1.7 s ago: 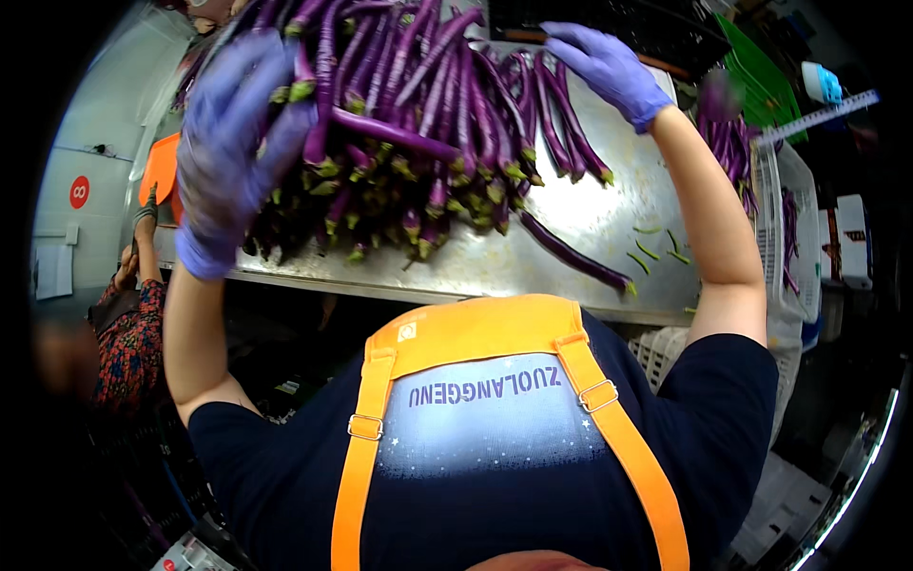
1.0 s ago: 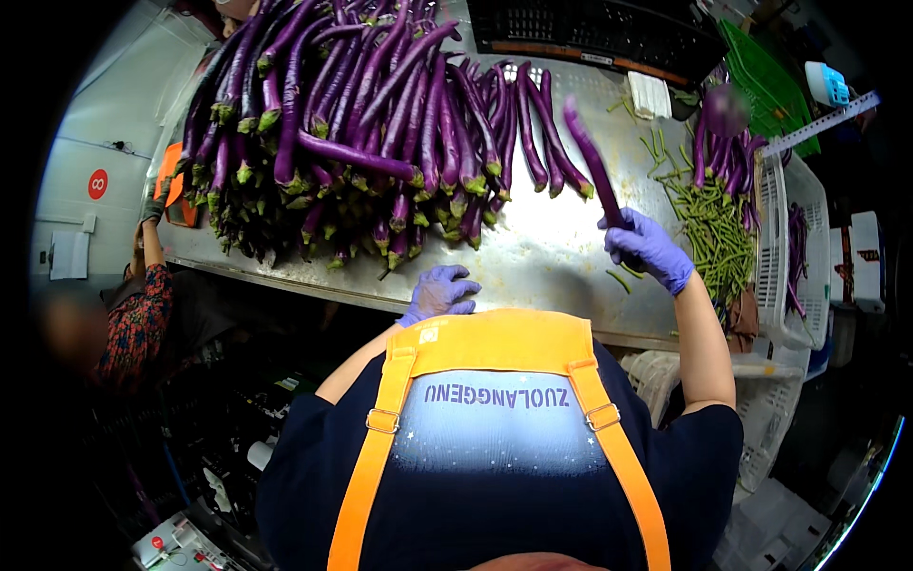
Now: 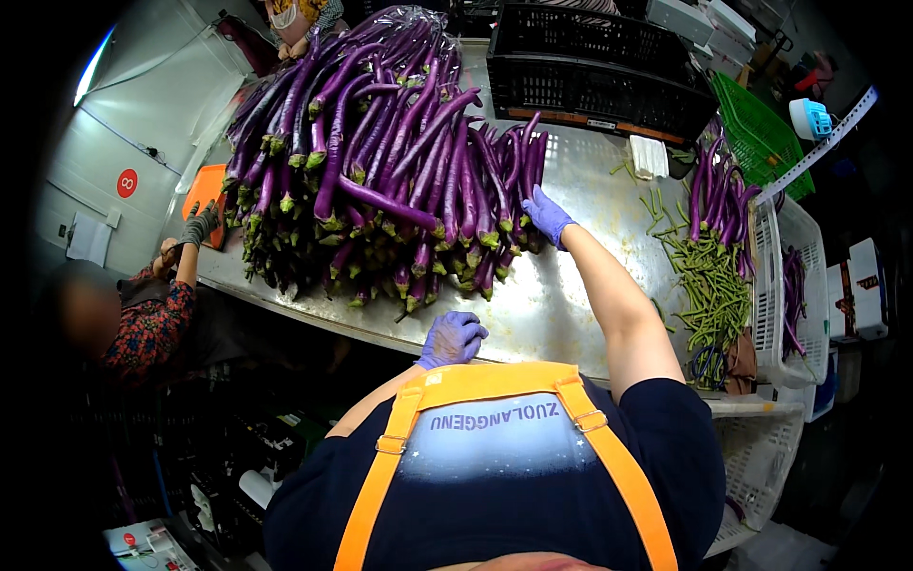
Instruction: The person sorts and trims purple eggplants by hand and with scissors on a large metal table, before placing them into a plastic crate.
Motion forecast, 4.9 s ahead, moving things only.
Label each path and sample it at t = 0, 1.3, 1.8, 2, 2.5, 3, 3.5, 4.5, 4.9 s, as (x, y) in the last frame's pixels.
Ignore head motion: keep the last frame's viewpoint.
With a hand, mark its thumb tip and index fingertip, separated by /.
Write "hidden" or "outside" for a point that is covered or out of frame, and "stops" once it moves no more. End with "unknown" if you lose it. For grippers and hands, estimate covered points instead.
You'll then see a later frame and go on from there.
long purple eggplant: (532, 171) (556, 201) stops
bunch of purple eggplants: hidden (680, 466) (680, 466) (680, 466) (671, 455) (662, 444) stops
left hand: (479, 340)/(482, 334) (542, 369)/(540, 367) (591, 381)/(604, 372) (644, 407)/(665, 399) (639, 433)/(644, 411) (644, 412)/(639, 399) (675, 419)/(674, 404) (683, 422)/(670, 391) (680, 431)/(661, 436)
right hand: (523, 204)/(532, 187) (640, 481)/(641, 475) (646, 476)/(655, 478) (669, 474)/(675, 485) (650, 457)/(648, 458) (656, 460)/(672, 449) (663, 468)/(667, 466) (681, 458)/(664, 462) (679, 454)/(669, 446)

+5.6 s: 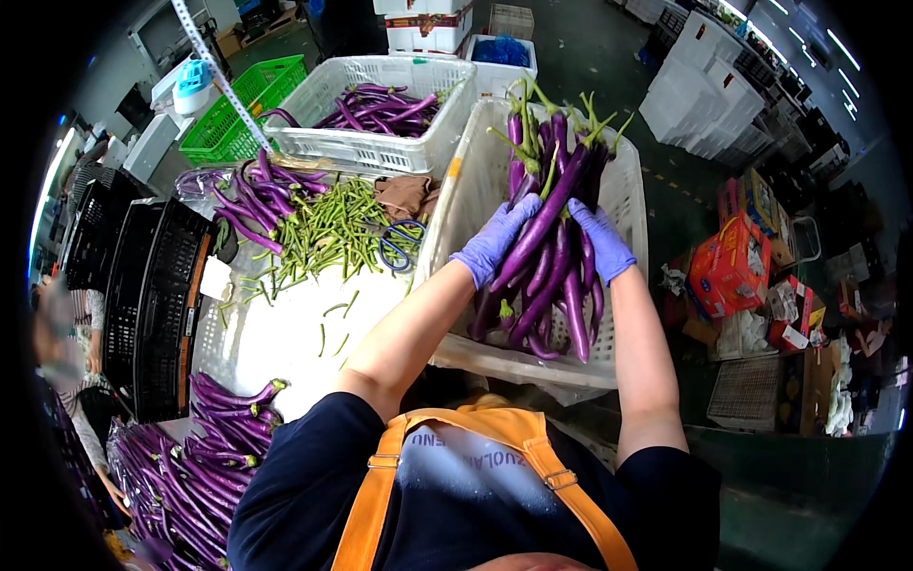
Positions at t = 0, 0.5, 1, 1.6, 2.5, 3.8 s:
bunch of purple eggplants: (546, 236) (365, 226) (270, 383) (319, 374) (308, 373) (308, 373)
thin purple eggplant: hidden (440, 341) (440, 341) (440, 341) (540, 283) hidden
left hand: (533, 196)/(544, 206) (274, 112)/(360, 113) (205, 330)/(242, 324) (274, 346)/(277, 342) (370, 401)/(362, 390) (387, 386)/(376, 379)
right hand: (570, 201)/(561, 197) (378, 45)/(361, 67) (256, 301)/(257, 308) (333, 372)/(359, 349) (532, 277)/(537, 281) (388, 197)/(387, 197)

